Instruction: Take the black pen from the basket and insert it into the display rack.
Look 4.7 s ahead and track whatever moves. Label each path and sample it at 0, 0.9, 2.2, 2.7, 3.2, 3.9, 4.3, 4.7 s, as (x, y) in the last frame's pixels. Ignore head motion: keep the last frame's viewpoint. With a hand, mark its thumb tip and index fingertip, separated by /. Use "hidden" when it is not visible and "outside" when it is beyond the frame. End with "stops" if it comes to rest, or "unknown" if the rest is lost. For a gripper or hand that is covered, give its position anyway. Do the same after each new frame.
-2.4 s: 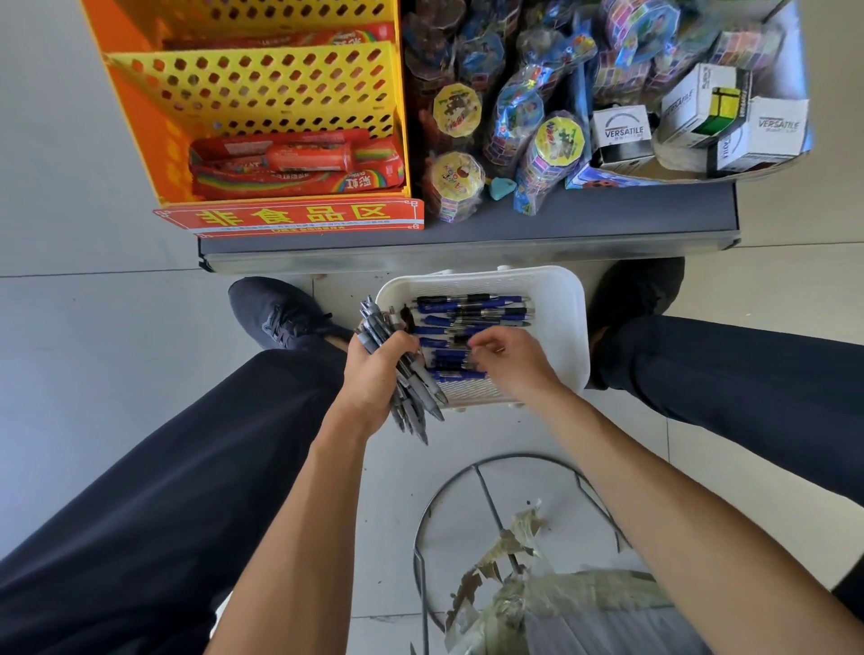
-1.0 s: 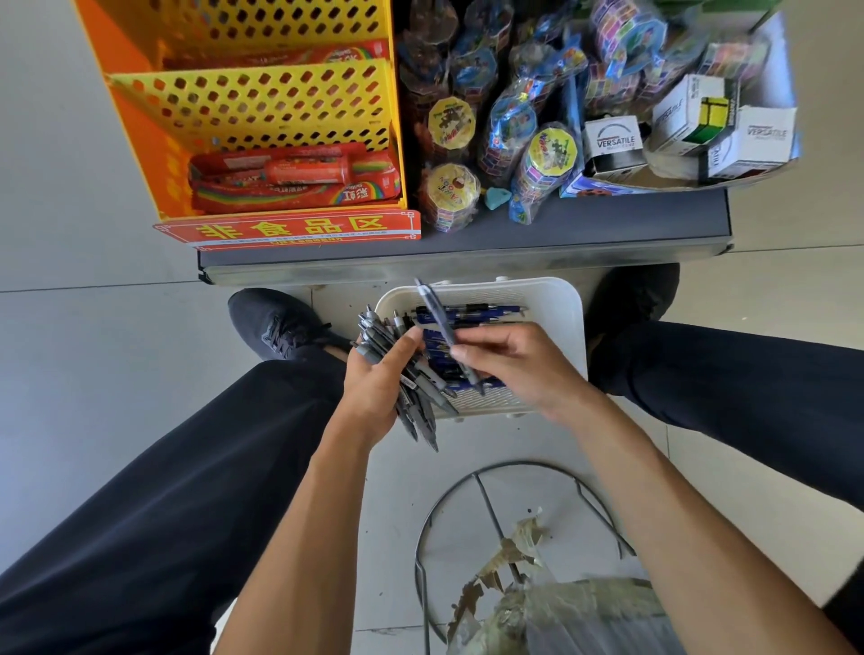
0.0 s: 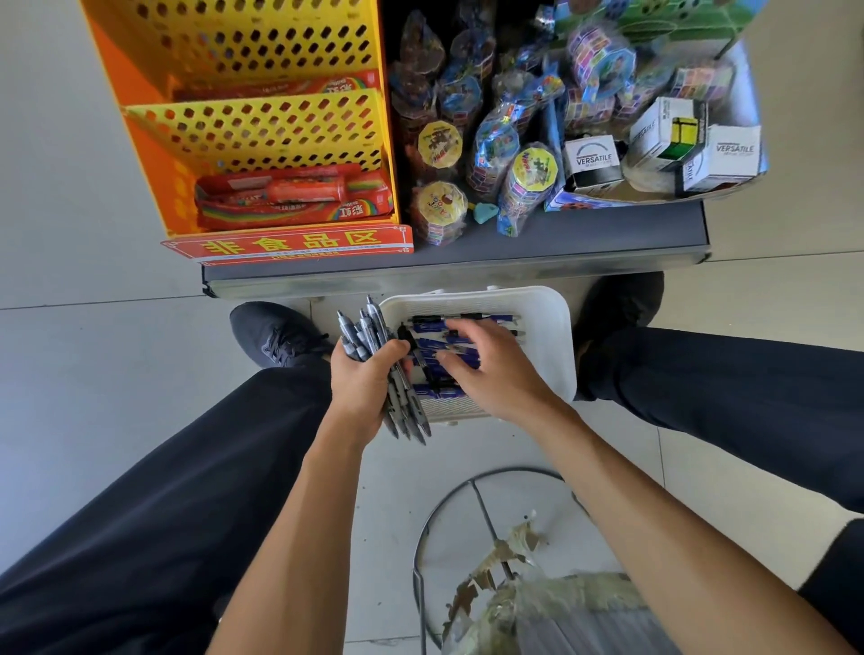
bunch of black and grey pens: (386, 370) (442, 294) hidden hidden hidden hidden hidden hidden
left hand: (401, 347)/(392, 344) (502, 214)/(459, 184) unknown
right hand: (440, 350)/(443, 323) (498, 209)/(492, 96) unknown

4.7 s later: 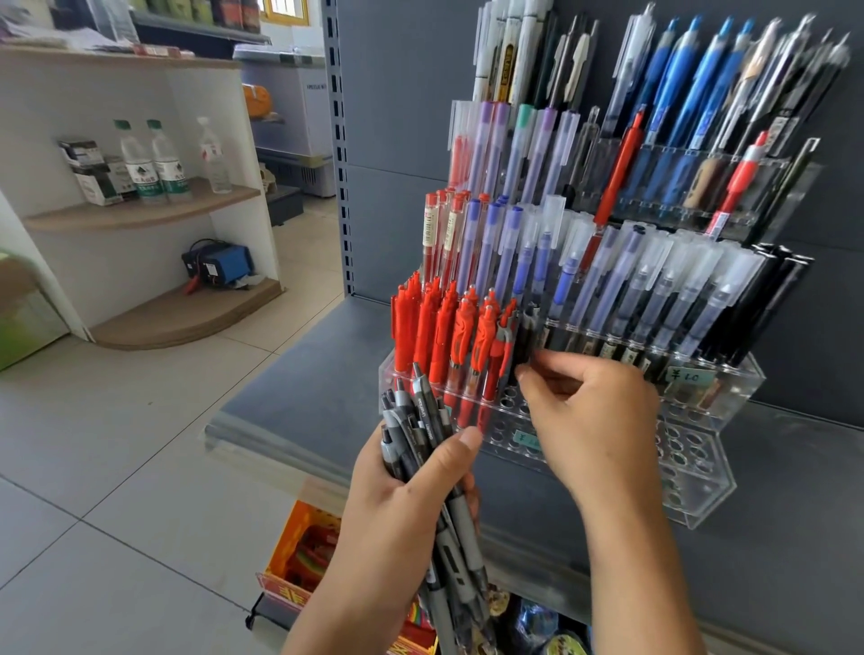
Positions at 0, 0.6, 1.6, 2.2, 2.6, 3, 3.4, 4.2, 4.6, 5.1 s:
bunch of black and grey pens: (436, 506) (459, 502) (429, 508) (416, 505) (405, 493) (431, 475) (446, 497) (434, 508) (423, 509) (401, 506)
black pen with grey grip: hidden (481, 460) (613, 329) (532, 348) (524, 346) (522, 342) (522, 342) hidden hidden hidden
black pen with grey grip: hidden hidden hidden hidden hidden (458, 459) (490, 484) (501, 429) (523, 403) (570, 341)
left hand: (479, 436)/(456, 456) (541, 478)/(521, 431) (471, 426)/(457, 462) (460, 420)/(443, 459) (449, 420)/(433, 452) (508, 475)/(496, 440) (504, 444)/(498, 450) (489, 449)/(480, 459) (471, 442)/(458, 449) (442, 434)/(415, 449)
right hand: (523, 360)/(520, 351) (468, 407)/(471, 403) (644, 336)/(666, 297) (542, 340)/(559, 304) (523, 366)/(541, 361) (442, 409)/(456, 440) (486, 384)/(487, 416) (533, 357)/(526, 351) (577, 374)/(563, 347) (612, 321)/(628, 295)

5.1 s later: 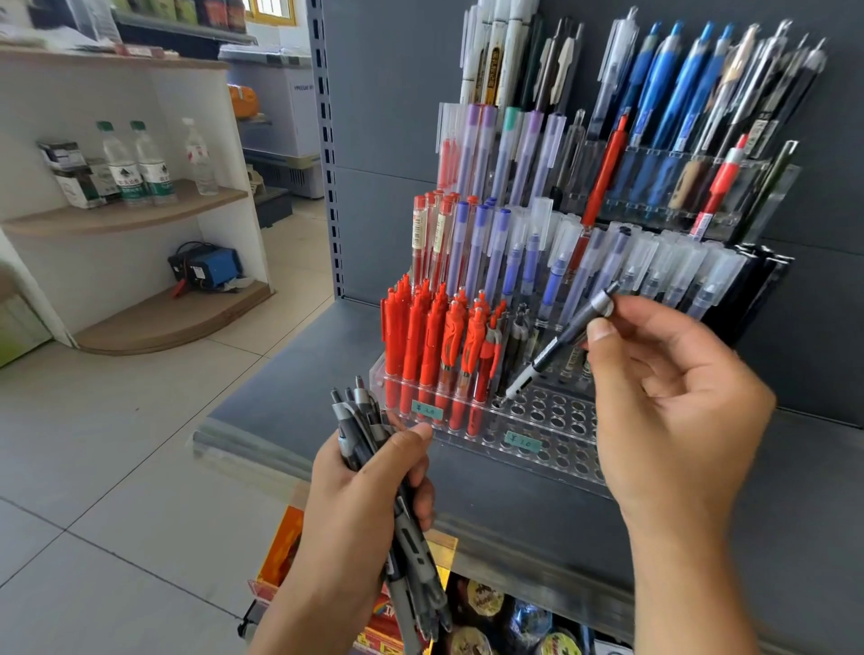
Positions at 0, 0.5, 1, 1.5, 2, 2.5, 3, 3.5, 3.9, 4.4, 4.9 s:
bunch of black and grey pens: (393, 511) (373, 508) (385, 462) (419, 475) (429, 494) (407, 523) (408, 523) (398, 522) (413, 523) (412, 505) (401, 502)
black pen with grey grip: (559, 343) (502, 381) (512, 368) stops
black pen with grey grip: hidden hidden hidden (470, 438) (468, 466) (636, 343) (568, 346) (534, 358) (535, 356) hidden hidden
black pen with grey grip: hidden hidden hidden hidden hidden hidden hidden hidden hidden (437, 522) (428, 496)
left hand: (433, 437)/(406, 453) (428, 415)/(394, 455) (464, 434)/(448, 434) (529, 477)/(504, 411) (538, 523)/(496, 501) (463, 430)/(430, 469) (465, 430)/(433, 468) (450, 423)/(420, 466) (458, 420)/(431, 481) (405, 378)/(424, 439) (385, 364)/(398, 434)
right hand: (600, 322)/(616, 297) (520, 355)/(515, 333) (386, 426)/(406, 424) (486, 389)/(481, 386) (487, 462)/(481, 419) (682, 343)/(702, 323) (600, 332)/(630, 310) (542, 344)/(550, 324) (552, 352)/(560, 335) (412, 496)/(429, 467) (417, 506)/(410, 449)

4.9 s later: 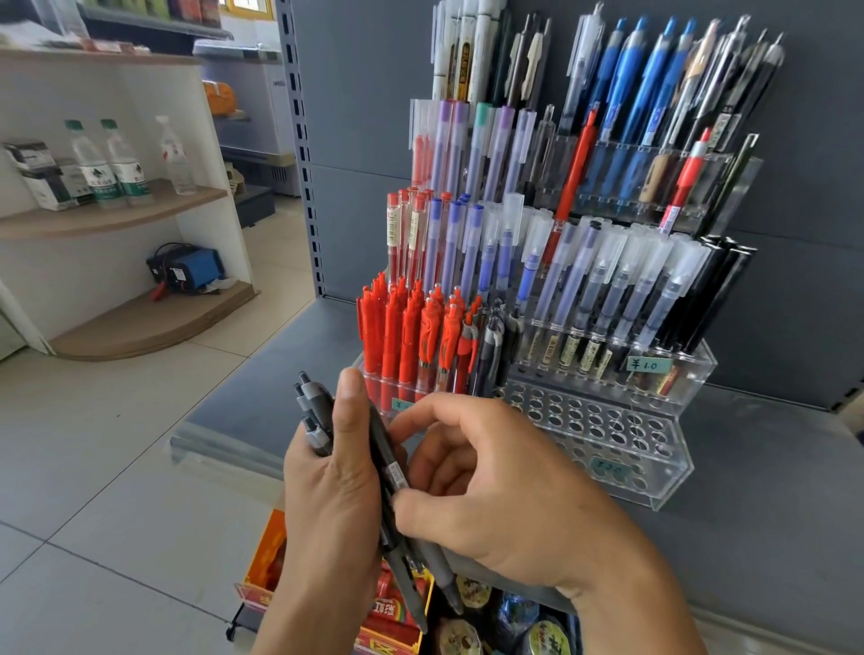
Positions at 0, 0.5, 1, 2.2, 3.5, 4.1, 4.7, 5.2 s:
black pen with grey grip: (402, 493) (421, 481) (473, 433) (508, 356) hidden hidden hidden hidden
black pen with grey grip: hidden hidden hidden hidden (456, 429) (559, 334) (511, 366) (501, 361)
left hand: (355, 363)/(374, 432) (420, 402)/(395, 428) (398, 391)/(391, 427) (389, 393)/(371, 432) (373, 393)/(381, 375) (376, 392)/(392, 379) (374, 393)/(380, 385) (380, 395)/(392, 383)
right hand: (392, 504)/(384, 447) (406, 442)/(416, 418) (485, 415)/(488, 405) (505, 369)/(506, 372) (450, 424)/(452, 413) (543, 362)/(563, 322) (497, 383)/(513, 370) (487, 379)/(501, 385)

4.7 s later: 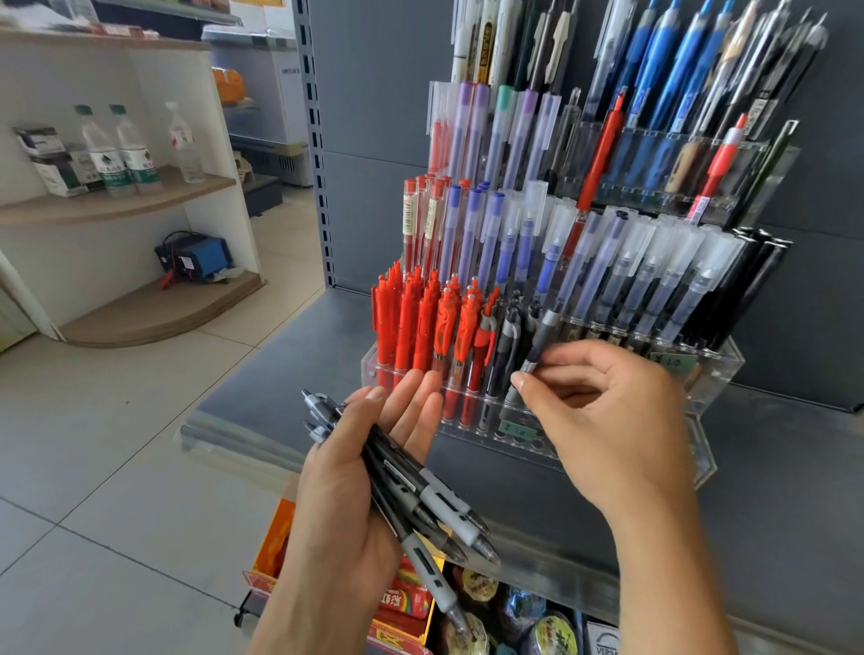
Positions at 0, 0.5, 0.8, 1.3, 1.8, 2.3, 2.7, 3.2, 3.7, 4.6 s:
black pen with grey grip: hidden hidden hidden (466, 515) (533, 484) (600, 313) (550, 338) hidden hidden hidden
black pen with grey grip: hidden hidden hidden hidden hidden hidden hidden hidden (455, 491) (586, 322)
left hand: (389, 385)/(395, 376) (395, 387)/(406, 375) (411, 398)/(411, 365) (438, 421)/(442, 365) (399, 401)/(400, 358) (390, 403)/(388, 364) (391, 402)/(385, 365) (396, 403)/(397, 358) (401, 369)/(455, 370) (332, 374)/(348, 431)
right hand: (514, 377)/(533, 364) (504, 373)/(518, 379) (481, 404)/(501, 420) (443, 489)/(438, 448) (512, 484)/(507, 451) (579, 337)/(610, 305) (538, 361)/(545, 334) (534, 367)/(546, 369) (419, 472)/(429, 463) (580, 328)/(598, 323)

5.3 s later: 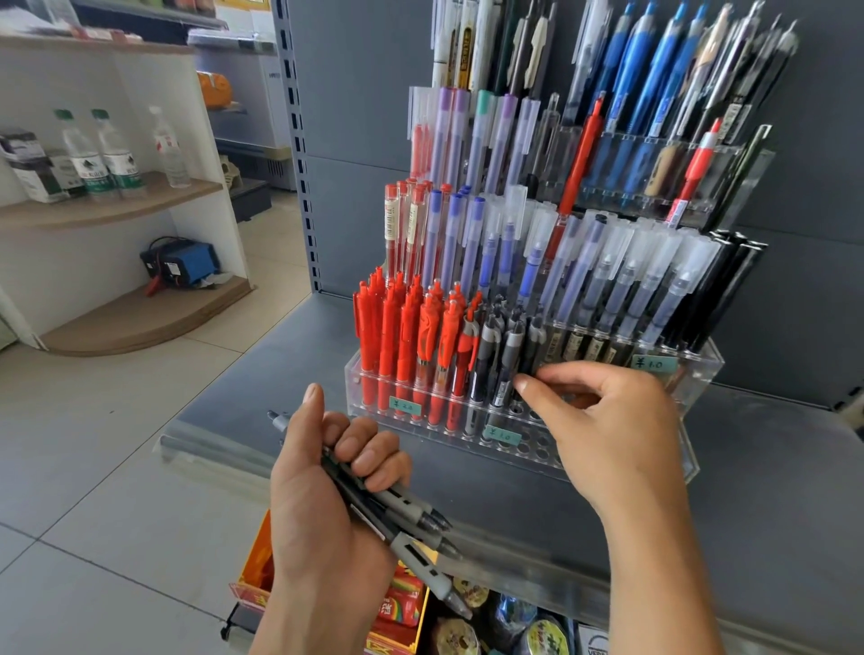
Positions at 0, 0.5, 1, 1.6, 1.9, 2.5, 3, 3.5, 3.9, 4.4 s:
bunch of black and grey pens: (375, 502) (385, 496) (367, 474) (393, 476) (392, 482) (393, 484) (398, 484) (423, 479) (451, 487) (454, 489)
black pen with grey grip: hidden (417, 551) (417, 538) (463, 500) (547, 372) (570, 342) (530, 360) stops
left hand: (313, 379)/(324, 443) (369, 366)/(368, 450) (346, 363)/(361, 450) (433, 393)/(424, 435) (409, 389)/(418, 421) (403, 390)/(404, 427) (403, 388)/(414, 422) (409, 388)/(454, 387) (438, 396)/(496, 377) (442, 389)/(471, 369)
right hand: (519, 372)/(527, 374) (389, 559)/(406, 520) (404, 541)/(398, 515) (434, 464)/(444, 451) (544, 374)/(554, 361) (574, 337)/(583, 329) (517, 374)/(528, 372) (517, 376)/(542, 379) (443, 451)/(436, 424) (445, 446)/(439, 439)

